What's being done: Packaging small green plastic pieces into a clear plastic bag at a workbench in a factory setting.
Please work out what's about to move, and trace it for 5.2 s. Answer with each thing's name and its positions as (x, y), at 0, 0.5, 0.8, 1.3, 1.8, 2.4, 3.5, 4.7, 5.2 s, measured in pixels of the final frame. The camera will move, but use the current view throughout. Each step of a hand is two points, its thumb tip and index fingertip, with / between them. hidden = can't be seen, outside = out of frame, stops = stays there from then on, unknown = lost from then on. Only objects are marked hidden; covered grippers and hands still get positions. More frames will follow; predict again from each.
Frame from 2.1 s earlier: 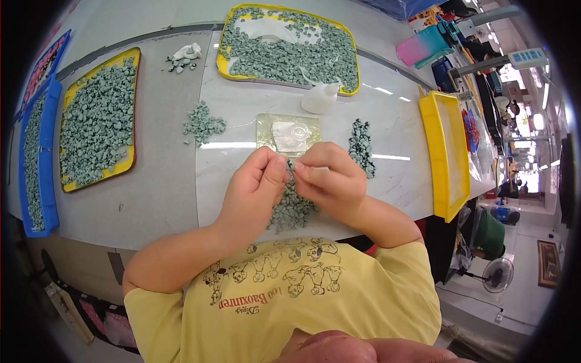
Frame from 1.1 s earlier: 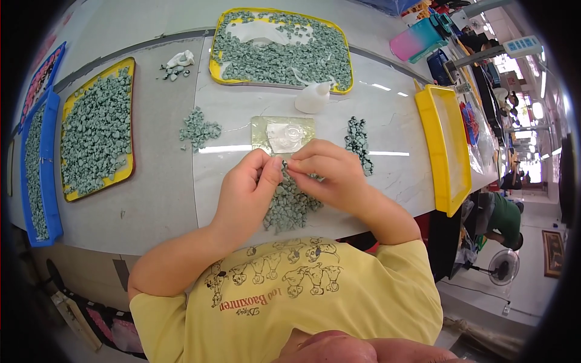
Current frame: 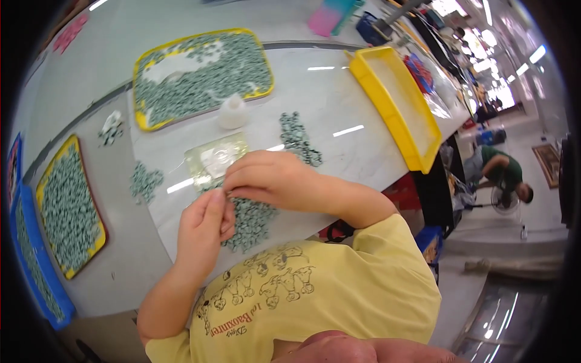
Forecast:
small green plastic piece: (225, 191) (229, 172) (207, 160) (187, 169) (176, 198) (170, 208) hidden hidden hidden
left hand: (222, 192)/(236, 207) (217, 193)/(228, 185) (187, 193)/(195, 186) (170, 198)/(175, 197) (161, 196)/(168, 213) (158, 202)/(167, 217) (192, 206)/(194, 219) (204, 194)/(220, 200) (211, 200)/(221, 190)
right hand: (236, 195)/(227, 185) (246, 184)/(235, 174) (231, 170)/(215, 160) (210, 179)/(190, 169) (186, 202)/(178, 198) (183, 215)/(171, 214) (255, 143)/(249, 138) (235, 200)/(212, 189) (238, 201)/(221, 189)

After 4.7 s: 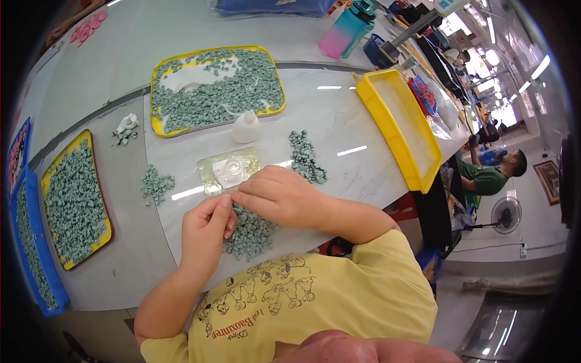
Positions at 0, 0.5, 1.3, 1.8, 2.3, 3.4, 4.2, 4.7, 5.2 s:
small green plastic piece: (229, 195) (233, 196) (212, 173) (202, 180) (199, 195) (191, 206) hidden hidden hidden
left hand: (226, 198)/(239, 205) (231, 204)/(240, 197) (192, 197)/(193, 192) (177, 198)/(185, 207) (182, 202)/(190, 215) (184, 208)/(189, 215) (215, 226)/(211, 223) (201, 211)/(164, 172) (202, 181)/(192, 175)
right hand: (253, 205)/(235, 193) (255, 207)/(243, 195) (234, 181)/(216, 172) (218, 186)/(206, 180) (206, 198)/(207, 195) (203, 212)/(191, 205) (271, 248)/(257, 236) (296, 236)/(286, 227) (331, 189)/(327, 182)

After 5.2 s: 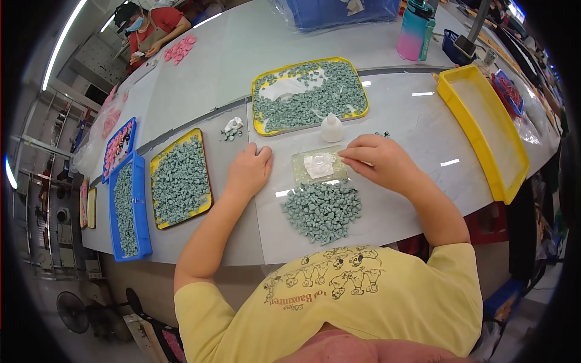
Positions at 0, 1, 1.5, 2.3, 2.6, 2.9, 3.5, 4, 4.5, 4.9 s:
white plastic glue bottle: (331, 129) (331, 129) (331, 129) (331, 129) (330, 127) (340, 128) (337, 138) (336, 136) (340, 124) (342, 121)
handful of small green plastic pieces: (246, 168) (221, 160) (241, 167) (258, 171) (262, 171) (265, 172) (268, 173) (269, 176) (273, 179) (275, 184)
left hand: (271, 160)/(265, 155) (214, 147)/(215, 151) (245, 145)/(250, 143) (249, 149)/(254, 145) (248, 150)/(255, 144) (245, 149)/(252, 147) (244, 149)/(251, 152) (248, 150)/(255, 149) (255, 153)/(261, 149) (256, 154)/(261, 155)
right hand: (350, 164)/(345, 157) (373, 149)/(369, 144) (398, 138)/(394, 131) (356, 143)/(354, 138) (314, 135)/(317, 116) (306, 137)/(309, 119) (312, 139)/(296, 133) (310, 137)/(293, 132) (310, 133)/(310, 116) (322, 122)/(328, 106)

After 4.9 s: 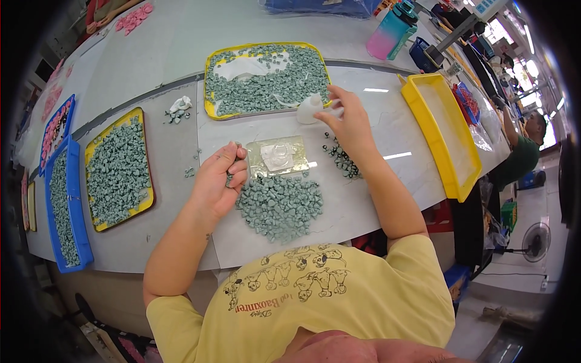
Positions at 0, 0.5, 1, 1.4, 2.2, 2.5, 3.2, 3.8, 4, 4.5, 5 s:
handful of small green plastic pieces: (230, 177) (235, 176) (240, 179) (235, 172) (229, 162) (226, 163) hidden hidden hidden (226, 180) (233, 183)
small green plastic piece: hidden hidden hidden (292, 140) (267, 140) (267, 140) (261, 156) (254, 165) (252, 166) (244, 167) (246, 167)
left hand: (232, 144)/(239, 147) (244, 146)/(250, 147) (249, 150)/(259, 148) (242, 146)/(251, 146) (244, 152)/(248, 151) (237, 149)/(243, 154) (247, 155)/(249, 171) (247, 157)/(246, 175) (244, 159)/(247, 175) (235, 164)/(241, 182) (240, 166)/(242, 181)
right hand: (318, 113)/(326, 96) (321, 146)/(326, 141) (307, 147)/(299, 136) (301, 146)/(297, 140) (282, 151)/(271, 139) (278, 149)/(272, 140) (269, 161)/(265, 155) (266, 171)/(258, 162) (262, 173)/(257, 165) (257, 178)/(245, 169) (253, 174)/(245, 166)

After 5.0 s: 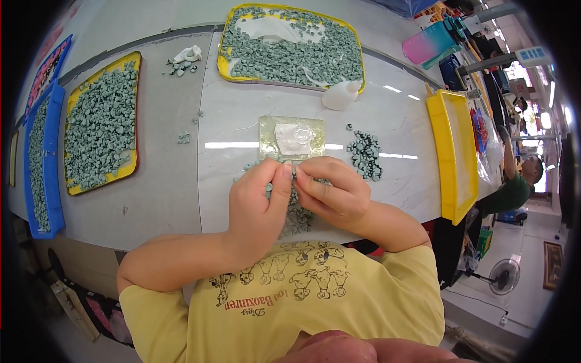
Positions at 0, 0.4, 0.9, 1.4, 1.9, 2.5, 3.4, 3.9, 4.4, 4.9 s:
handful of small green plastic pieces: (269, 189) (272, 181) (276, 171) (273, 168) (265, 166) (276, 169) (271, 178) (270, 180) stops
small green plastic piece: hidden hidden (347, 128) (342, 130) (336, 132) (331, 134) (324, 139) (314, 161) (300, 169) (296, 173)
left hand: (287, 169)/(281, 187) (312, 185)/(291, 201) (282, 148)/(292, 155) (287, 141)/(296, 141) (278, 132)/(290, 129) (285, 138)/(296, 141) (287, 144)/(288, 155) (294, 151)/(296, 173) (291, 156)/(292, 180) (288, 165)/(284, 183)
right hand: (300, 182)/(298, 174) (358, 132)/(354, 123) (352, 134)/(351, 125) (341, 140)/(336, 128) (339, 139)/(343, 131) (338, 145)/(337, 135) (331, 146)/(331, 141) (320, 170)/(324, 163) (310, 181)/(308, 174) (302, 182)/(300, 176)

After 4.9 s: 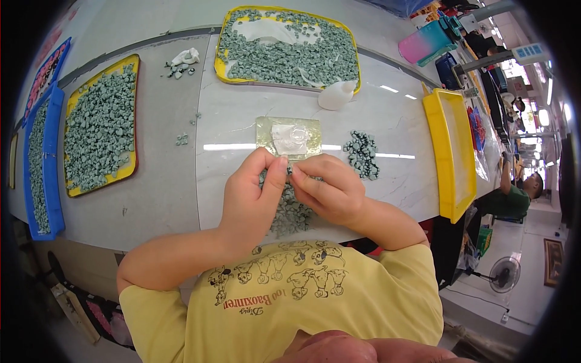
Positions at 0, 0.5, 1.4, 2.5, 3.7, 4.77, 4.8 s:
handful of small green plastic pieces: (262, 180) (274, 180) (263, 162) hidden hidden (263, 179) (263, 179)
small green plastic piece: hidden hidden (326, 131) (307, 137) (305, 175) (295, 169) (296, 169)
left hand: (281, 162)/(278, 180) (299, 169)/(291, 188) (282, 150)/(285, 159) (279, 152)/(282, 171) (295, 171)/(292, 189) (285, 165)/(284, 185) (285, 165)/(285, 185)
right hand: (296, 179)/(294, 172) (362, 137)/(357, 128) (332, 136)/(330, 128) (320, 151)/(315, 139) (309, 188)/(316, 178) (304, 178)/(301, 167) (304, 179)/(301, 168)

